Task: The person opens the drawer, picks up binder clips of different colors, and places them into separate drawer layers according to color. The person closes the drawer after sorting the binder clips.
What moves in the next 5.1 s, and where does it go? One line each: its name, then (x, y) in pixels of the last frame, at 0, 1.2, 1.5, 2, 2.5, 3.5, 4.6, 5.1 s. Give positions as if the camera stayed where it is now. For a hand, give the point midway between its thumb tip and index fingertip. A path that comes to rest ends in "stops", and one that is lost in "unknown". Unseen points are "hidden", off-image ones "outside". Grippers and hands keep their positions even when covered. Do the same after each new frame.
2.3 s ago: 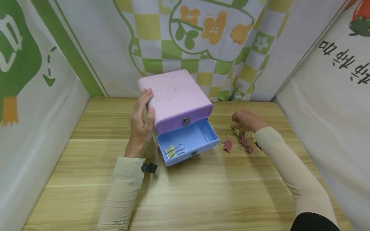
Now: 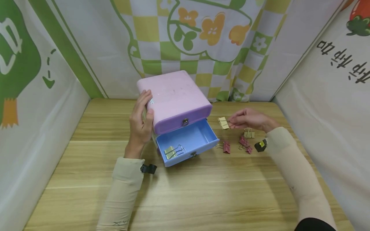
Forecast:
yellow binder clip: (223, 123) (196, 133) (189, 139) (181, 146) (178, 149) stops
right hand: (223, 122) (198, 128) (193, 134) (183, 140) (179, 143) (220, 115) (241, 130) (241, 132)

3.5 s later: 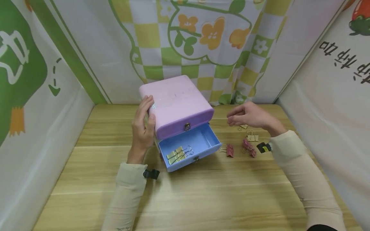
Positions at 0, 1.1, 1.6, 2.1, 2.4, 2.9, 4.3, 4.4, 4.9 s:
yellow binder clip: (253, 138) (252, 138) (250, 140) (249, 134) (247, 130) (241, 125) (200, 140) (198, 141) (191, 147)
right hand: (222, 119) (244, 133) (244, 135) (245, 129) (245, 125) (240, 120) (201, 133) (199, 134) (191, 139)

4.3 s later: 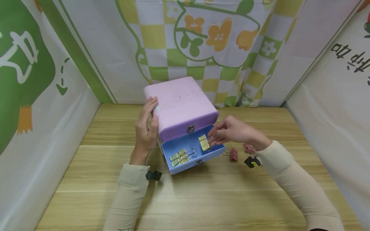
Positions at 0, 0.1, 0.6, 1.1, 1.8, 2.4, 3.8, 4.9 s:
yellow binder clip: (204, 142) (202, 144) (195, 149) (192, 152) stops
right hand: (205, 136) (203, 137) (195, 141) (192, 144) (194, 141) (212, 125) (242, 126) (240, 129)

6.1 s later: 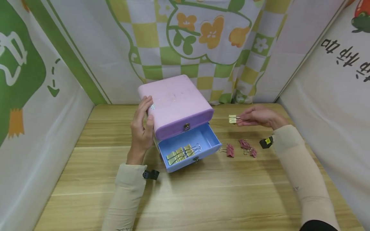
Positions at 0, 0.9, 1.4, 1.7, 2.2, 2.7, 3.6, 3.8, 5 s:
yellow binder clip: (233, 119) (213, 131) (205, 138) (201, 142) (196, 148) (197, 148) (197, 148) (197, 148) hidden
blue plastic drawer: (190, 149) (190, 149) (190, 149) (190, 149) (190, 149) (190, 149) (190, 149) (189, 149) (186, 141)
right hand: (232, 118) (214, 127) (205, 134) (200, 138) (195, 143) (201, 134) (197, 165) (192, 164) (184, 150)

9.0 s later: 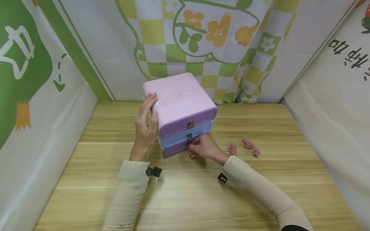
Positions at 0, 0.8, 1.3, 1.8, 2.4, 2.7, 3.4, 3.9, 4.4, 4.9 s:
purple plastic drawer: (183, 147) (183, 148) (186, 151) (189, 154) stops
right hand: (184, 149) (186, 150) (189, 157) (193, 164) (198, 165) (210, 153) (227, 147) (222, 148) (222, 150) (223, 145)

